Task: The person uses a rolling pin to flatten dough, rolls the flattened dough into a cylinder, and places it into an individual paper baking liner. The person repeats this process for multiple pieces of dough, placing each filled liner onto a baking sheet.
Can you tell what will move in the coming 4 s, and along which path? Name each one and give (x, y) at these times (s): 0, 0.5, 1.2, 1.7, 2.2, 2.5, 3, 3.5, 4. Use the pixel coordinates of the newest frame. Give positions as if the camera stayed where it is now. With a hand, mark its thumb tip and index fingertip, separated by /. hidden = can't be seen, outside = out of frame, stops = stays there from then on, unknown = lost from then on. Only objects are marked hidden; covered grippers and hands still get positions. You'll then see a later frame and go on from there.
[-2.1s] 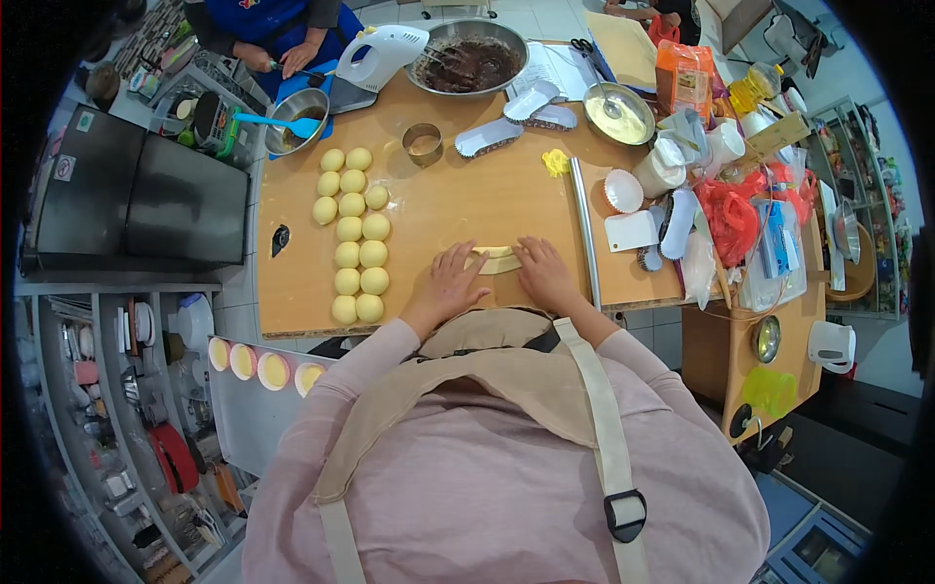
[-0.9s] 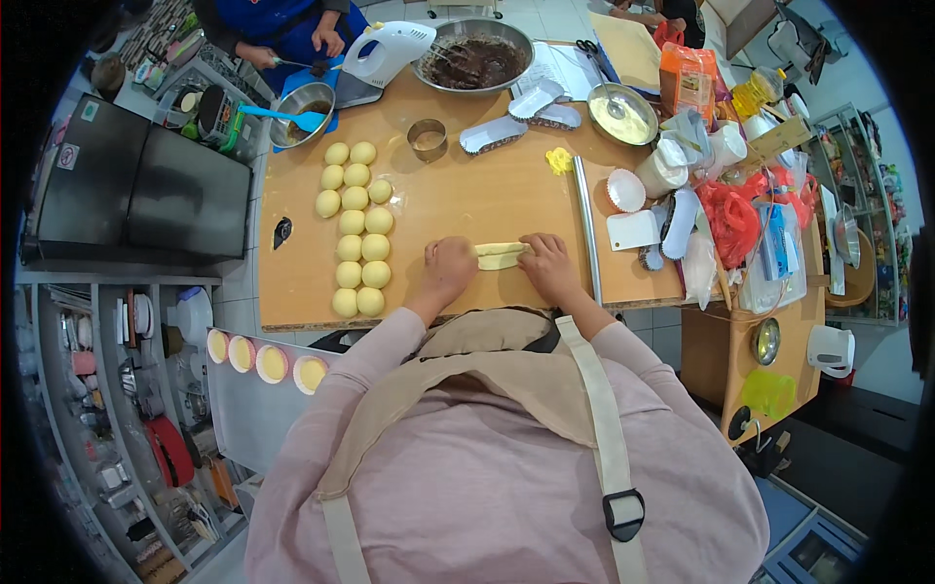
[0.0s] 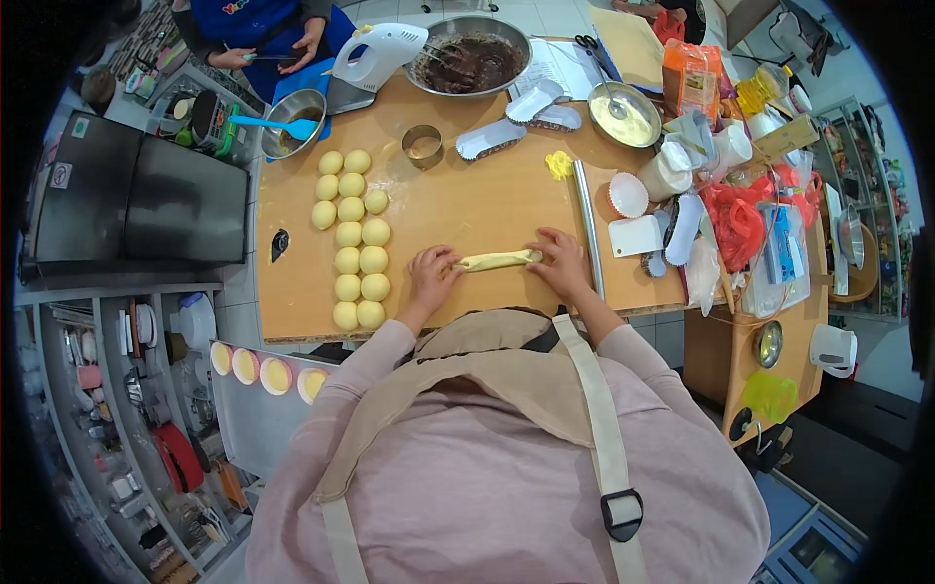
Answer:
left hand: (461, 271)/(457, 258) (474, 268)/(467, 256) (461, 262)/(457, 256) (463, 259)/(459, 253) (477, 262)/(473, 253) (480, 257)/(476, 247) (488, 257)/(482, 254) (487, 260)/(483, 253) (467, 261)/(464, 254)
right hand: (532, 266)/(533, 247) (527, 262)/(528, 247) (540, 257)/(538, 249) (544, 250)/(541, 241) (528, 256)/(529, 246) (527, 251)/(526, 242) (507, 257)/(506, 248) (505, 255)/(504, 245) (528, 254)/(527, 243)

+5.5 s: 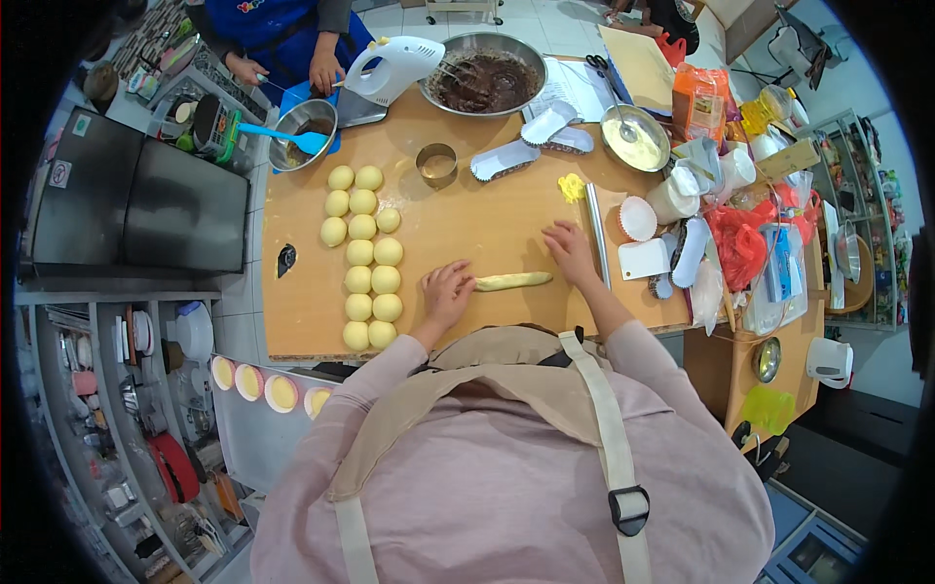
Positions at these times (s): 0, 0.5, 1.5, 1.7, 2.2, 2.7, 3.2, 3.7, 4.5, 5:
pale yellow dough roll: (511, 280) (513, 281) (515, 280) (510, 281) (509, 279) (497, 228) (494, 214) stops
oblong white paper baking liner: (504, 159) (504, 167) (491, 217) (491, 217) (491, 217) (491, 217) (491, 217) (491, 217) (493, 219) (498, 212)
left hand: (475, 285)/(471, 279) (480, 285)/(477, 279) (478, 283)/(475, 273) (475, 285)/(471, 270) (477, 291)/(475, 279) (472, 234)/(473, 223) (468, 209)/(478, 196) (467, 215)/(472, 205) (471, 231)/(476, 223) (478, 244)/(474, 228)
right hand: (545, 242)/(545, 232) (516, 179)/(508, 170) (543, 272)/(541, 263) (541, 285)/(542, 265) (535, 284)/(538, 270) (527, 242)/(526, 233) (520, 226)/(517, 204) (535, 217)/(530, 198) (518, 215)/(510, 208) (533, 215)/(524, 206)

